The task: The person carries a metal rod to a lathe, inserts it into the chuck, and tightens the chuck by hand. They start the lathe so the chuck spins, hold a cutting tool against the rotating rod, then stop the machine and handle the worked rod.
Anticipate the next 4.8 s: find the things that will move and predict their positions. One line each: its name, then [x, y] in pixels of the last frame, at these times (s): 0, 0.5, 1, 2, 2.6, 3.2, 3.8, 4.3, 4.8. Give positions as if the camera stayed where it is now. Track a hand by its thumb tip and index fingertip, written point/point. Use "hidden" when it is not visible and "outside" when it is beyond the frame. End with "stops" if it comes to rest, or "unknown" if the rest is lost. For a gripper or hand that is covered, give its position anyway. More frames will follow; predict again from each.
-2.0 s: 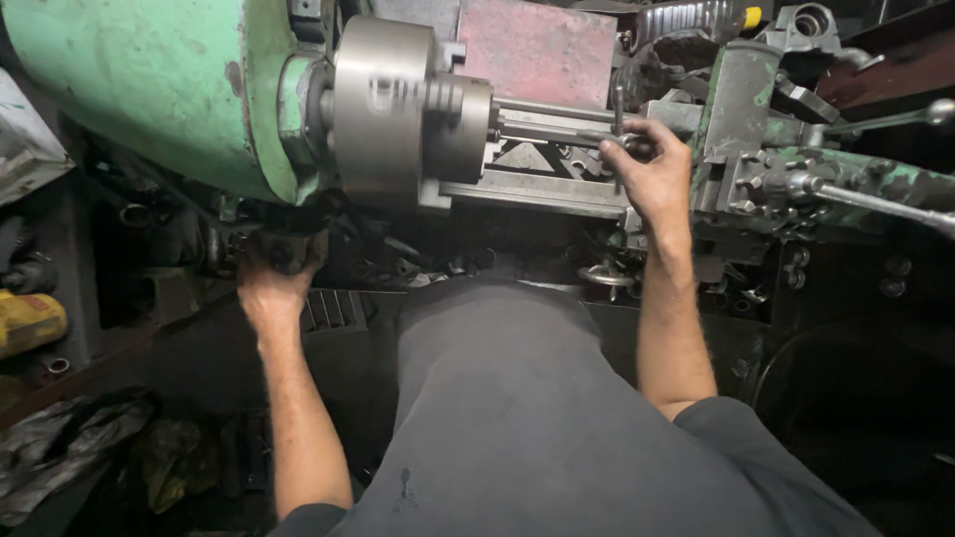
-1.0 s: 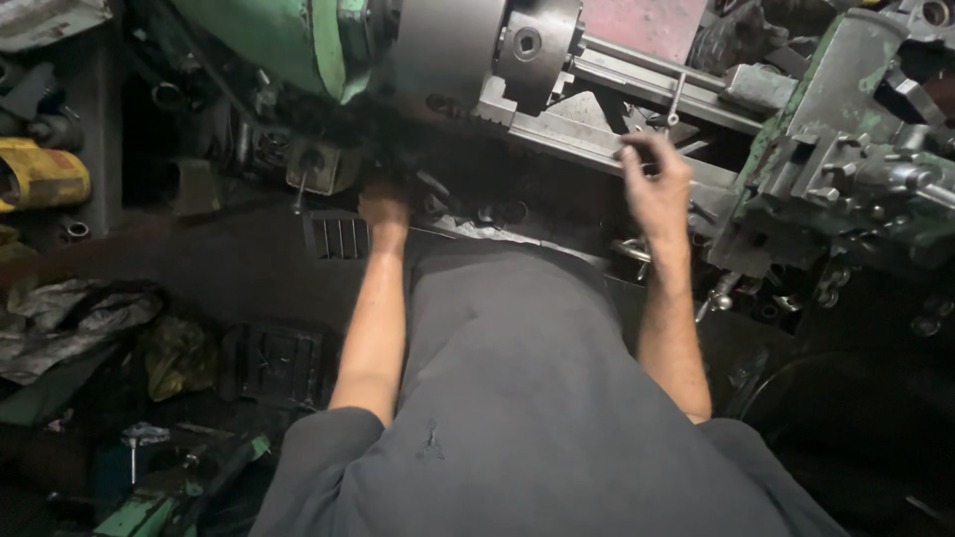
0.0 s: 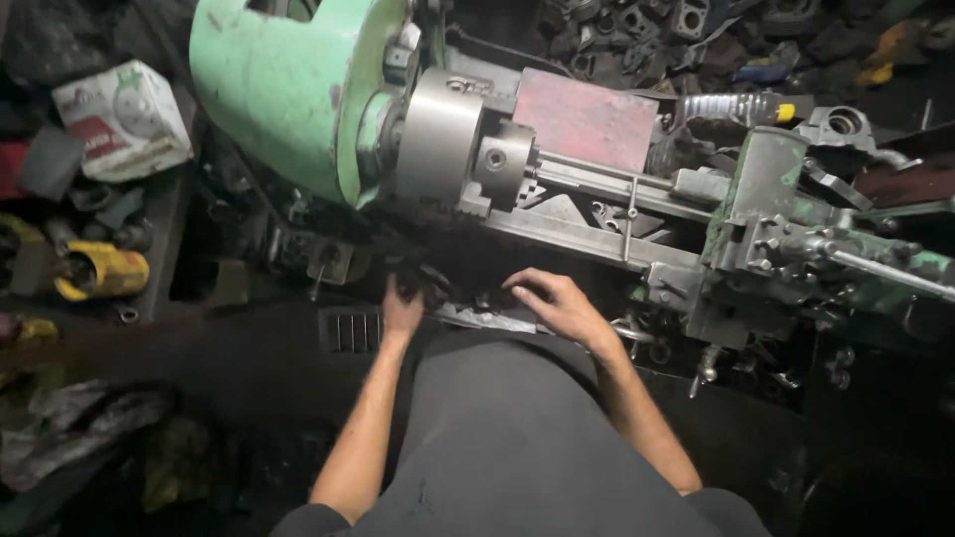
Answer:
small dark metal part: hidden hidden hidden hidden [517, 293] [506, 284] [570, 247] [598, 206] [570, 189]
short strip of emery cloth: hidden hidden hidden hidden [496, 290] [494, 289] [551, 245] [582, 205] [552, 184]
lathe switch lever: [318, 279] [318, 279] [318, 279] [318, 279] [318, 279] [318, 279] [323, 268] [336, 264] [338, 261]
left hand: [426, 273]/[404, 258] [411, 276]/[392, 262] [413, 301]/[399, 295] [471, 267]/[473, 257] [494, 296]/[488, 288] [498, 293]/[499, 282] [363, 278]/[315, 244] [366, 276]/[321, 244] [369, 267]/[319, 241]
right hand: [515, 292]/[508, 283] [514, 301]/[508, 293] [518, 309]/[511, 299] [527, 321]/[523, 310] [519, 305]/[518, 285] [507, 296]/[507, 274] [572, 252]/[573, 240] [598, 210]/[600, 197] [565, 200]/[566, 187]

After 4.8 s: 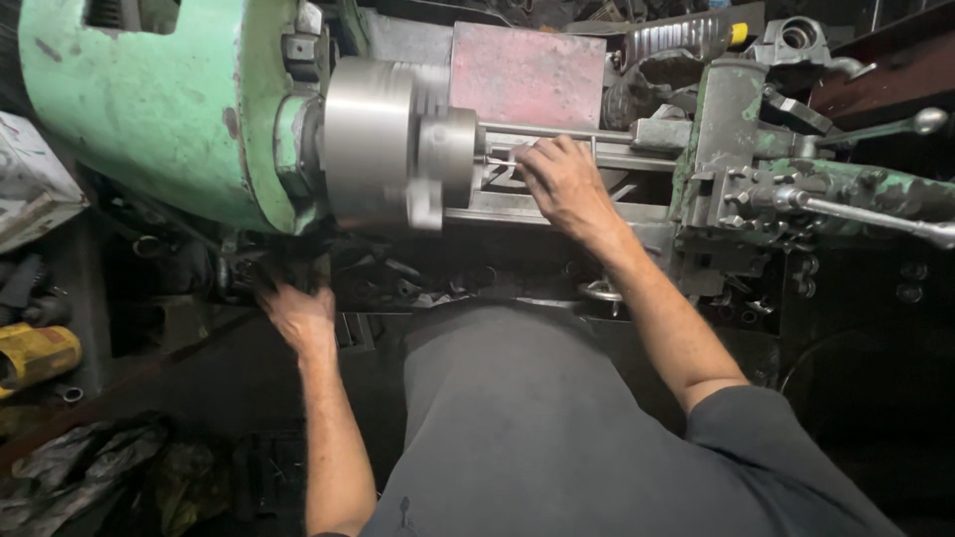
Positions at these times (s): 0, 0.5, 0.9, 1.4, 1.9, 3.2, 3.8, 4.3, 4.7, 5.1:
small dark metal part: [524, 161] [513, 161] [499, 158] [532, 163] [567, 216] [475, 280] [488, 271] [519, 230] [557, 180] [557, 175]
short strip of emery cloth: [503, 158] [495, 151] [482, 150] [505, 165] [546, 204] [442, 275] [454, 284] [476, 240] [534, 165] [540, 161]
lathe switch lever: [289, 274] [287, 274] [288, 273] [281, 269] hidden [268, 295] [285, 272] [282, 249] [280, 247] [288, 258]
left hand: [325, 274]/[264, 257] [325, 269]/[263, 258] [322, 263]/[260, 258] [322, 259]/[258, 252] [334, 272]/[284, 259] [352, 281]/[343, 270] [323, 259]/[258, 248] [302, 227]/[268, 215] [309, 237]/[279, 222] [306, 252]/[282, 239]
right hand: [520, 174]/[519, 159] [512, 176]/[512, 163] [500, 175]/[494, 154] [533, 170]/[534, 156] [560, 225]/[560, 209] [474, 280]/[471, 272] [487, 271]/[479, 263] [520, 231]/[512, 223] [555, 183]/[553, 171] [569, 180]/[569, 164]

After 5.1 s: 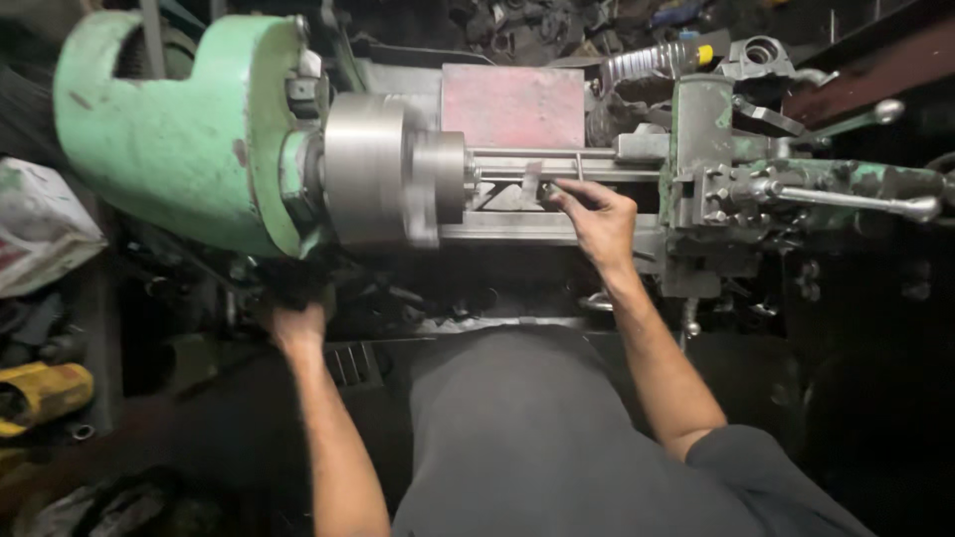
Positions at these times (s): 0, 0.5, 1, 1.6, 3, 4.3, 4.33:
small dark metal part: [549, 192] [524, 182] [512, 180] [508, 180] [514, 180] [524, 181] [524, 184]
short strip of emery cloth: [531, 180] [496, 175] [491, 178] [487, 181] [491, 174] [497, 178] [497, 179]
left hand: [313, 286]/[289, 275] [313, 283]/[285, 271] [314, 282]/[288, 273] [322, 283]/[278, 274] [325, 291]/[272, 281] [335, 288]/[277, 273] [335, 288]/[274, 273]
right hand: [560, 196]/[560, 181] [523, 185]/[517, 168] [509, 189]/[506, 176] [510, 187]/[495, 172] [510, 188]/[507, 173] [519, 186]/[517, 174] [520, 186]/[518, 174]

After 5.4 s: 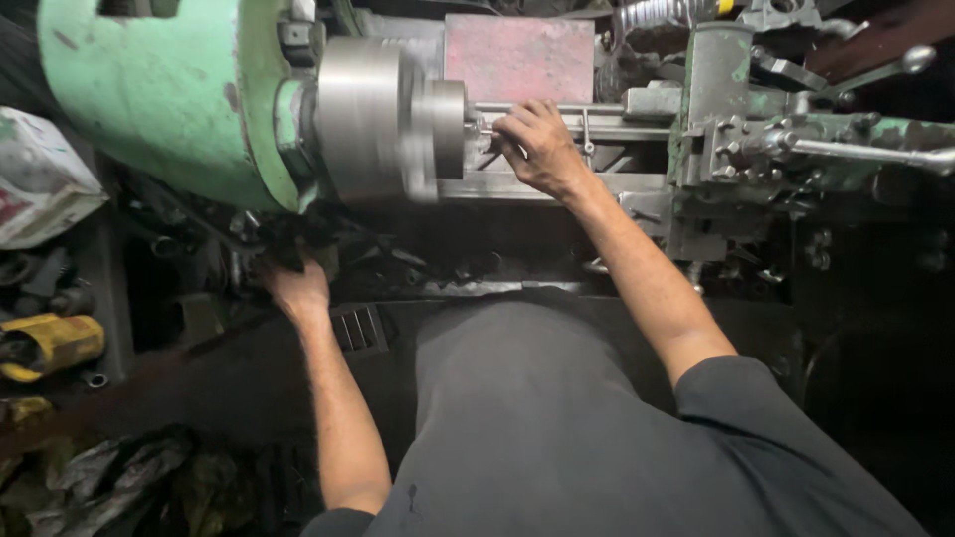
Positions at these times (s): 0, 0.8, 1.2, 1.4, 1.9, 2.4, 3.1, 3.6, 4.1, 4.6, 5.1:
small dark metal part: [500, 139] [517, 137] [502, 141] [500, 138] [521, 138] [503, 138] [546, 146] [506, 136] [493, 137] [500, 136] [576, 183]
short strip of emery cloth: [480, 134] [493, 137] [483, 137] [481, 134] [496, 138] [483, 134] [524, 140] [487, 132] [476, 134] [481, 131] [551, 188]
left hand: [303, 238]/[268, 238] [308, 251]/[257, 246] [304, 251]/[269, 247] [303, 254]/[263, 247] [301, 250]/[259, 245] [304, 251]/[264, 246] [302, 255]/[261, 246] [305, 257]/[253, 251] [303, 253]/[269, 250] [298, 245]/[270, 241] [291, 240]/[274, 235]
right hand: [499, 142]/[500, 130] [514, 144]/[514, 132] [498, 143]/[500, 132] [497, 144]/[497, 132] [519, 148]/[517, 132] [502, 149]/[499, 134] [547, 150]/[548, 133] [503, 144]/[502, 128] [489, 145]/[490, 131] [497, 143]/[497, 129] [560, 183]/[562, 177]

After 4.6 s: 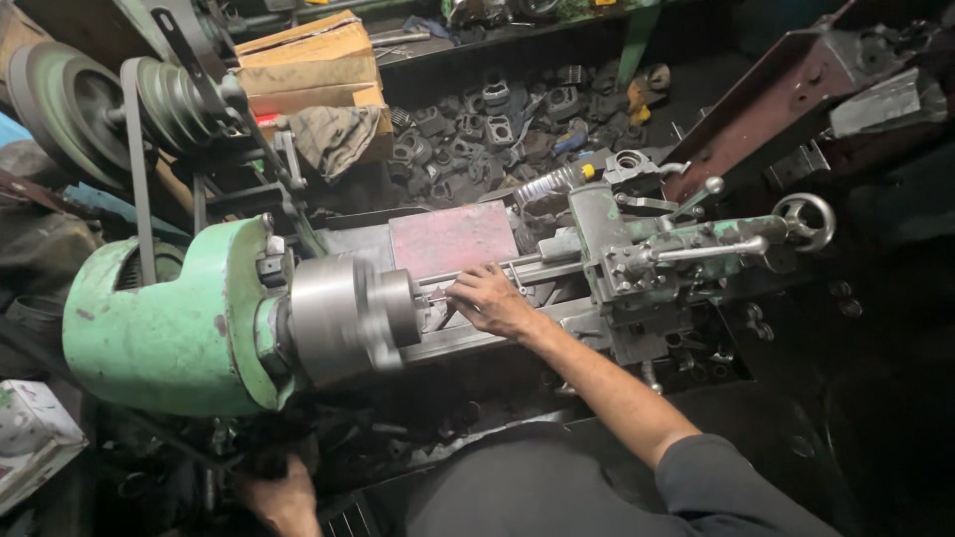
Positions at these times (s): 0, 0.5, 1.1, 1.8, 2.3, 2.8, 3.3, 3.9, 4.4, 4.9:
small dark metal part: [452, 300] [526, 321] [468, 414] hidden hidden hidden [462, 403] [481, 385] [480, 362] [471, 290]
short strip of emery cloth: [436, 300] [507, 330] [457, 428] hidden hidden hidden hidden hidden hidden hidden
wide reddish-brown piece of emery cloth: hidden hidden hidden hidden hidden [448, 437] [450, 421] [464, 391] [471, 375] [470, 304]
lathe switch lever: [269, 467] [271, 467] [291, 491] [291, 491] [291, 491] [291, 491] [291, 491] hidden hidden hidden
left hand: [282, 446]/[253, 448] [275, 442]/[257, 441] [466, 442]/[457, 427] [386, 461]/[371, 466] [361, 392]/[339, 409] [438, 445]/[430, 453] [446, 407]/[430, 403] [454, 392]/[450, 394] [437, 433]/[430, 412] [312, 443]/[247, 450]
right hand: [451, 306]/[448, 295] [512, 324]/[513, 319] [467, 422]/[464, 406] [489, 437]/[492, 421] [492, 429]/[495, 413] [475, 407]/[471, 379] [475, 403]/[461, 398] [475, 397]/[472, 371] [484, 363]/[479, 352] [472, 293]/[465, 284]

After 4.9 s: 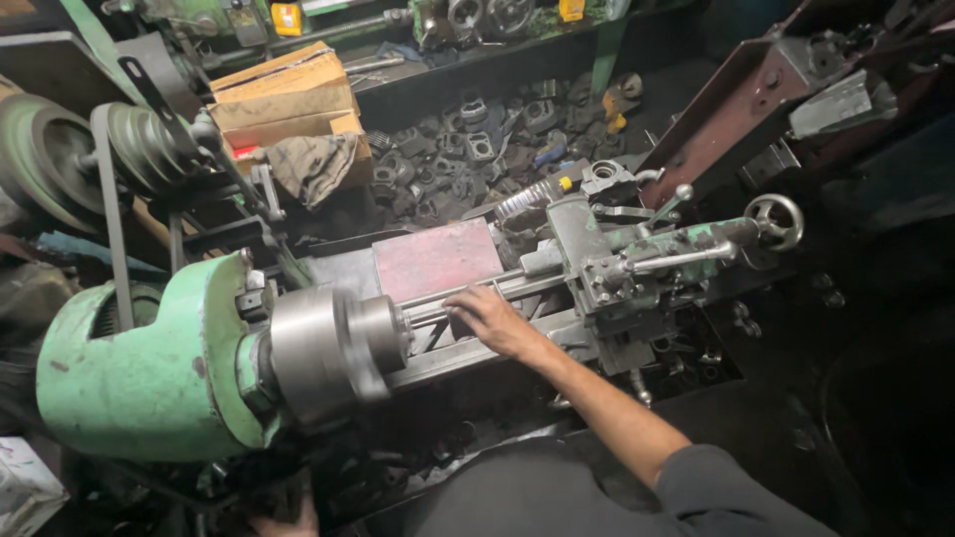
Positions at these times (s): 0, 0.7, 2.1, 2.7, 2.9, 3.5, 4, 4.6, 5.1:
small dark metal part: [452, 310] [449, 322] [441, 321] [443, 322] [436, 321] [434, 319] [450, 315] [441, 320] [425, 317]
wide reddish-brown piece of emery cloth: [452, 325] [452, 331] [442, 332] [446, 338] [439, 337] [438, 335] [455, 332] [446, 337] [431, 335]
left hand: [303, 477]/[236, 490] [287, 479]/[245, 484] [284, 477]/[239, 488] [288, 477]/[244, 486] [287, 474]/[243, 482] [298, 480]/[234, 507] [304, 483]/[232, 516] [290, 465]/[239, 490] [289, 476]/[234, 498]
right hand: [453, 314]/[446, 305] [448, 328]/[444, 317] [440, 331]/[440, 324] [443, 332]/[441, 324] [436, 333]/[437, 325] [434, 328]/[435, 320] [451, 324]/[448, 316] [443, 328]/[441, 320] [428, 327]/[424, 318]

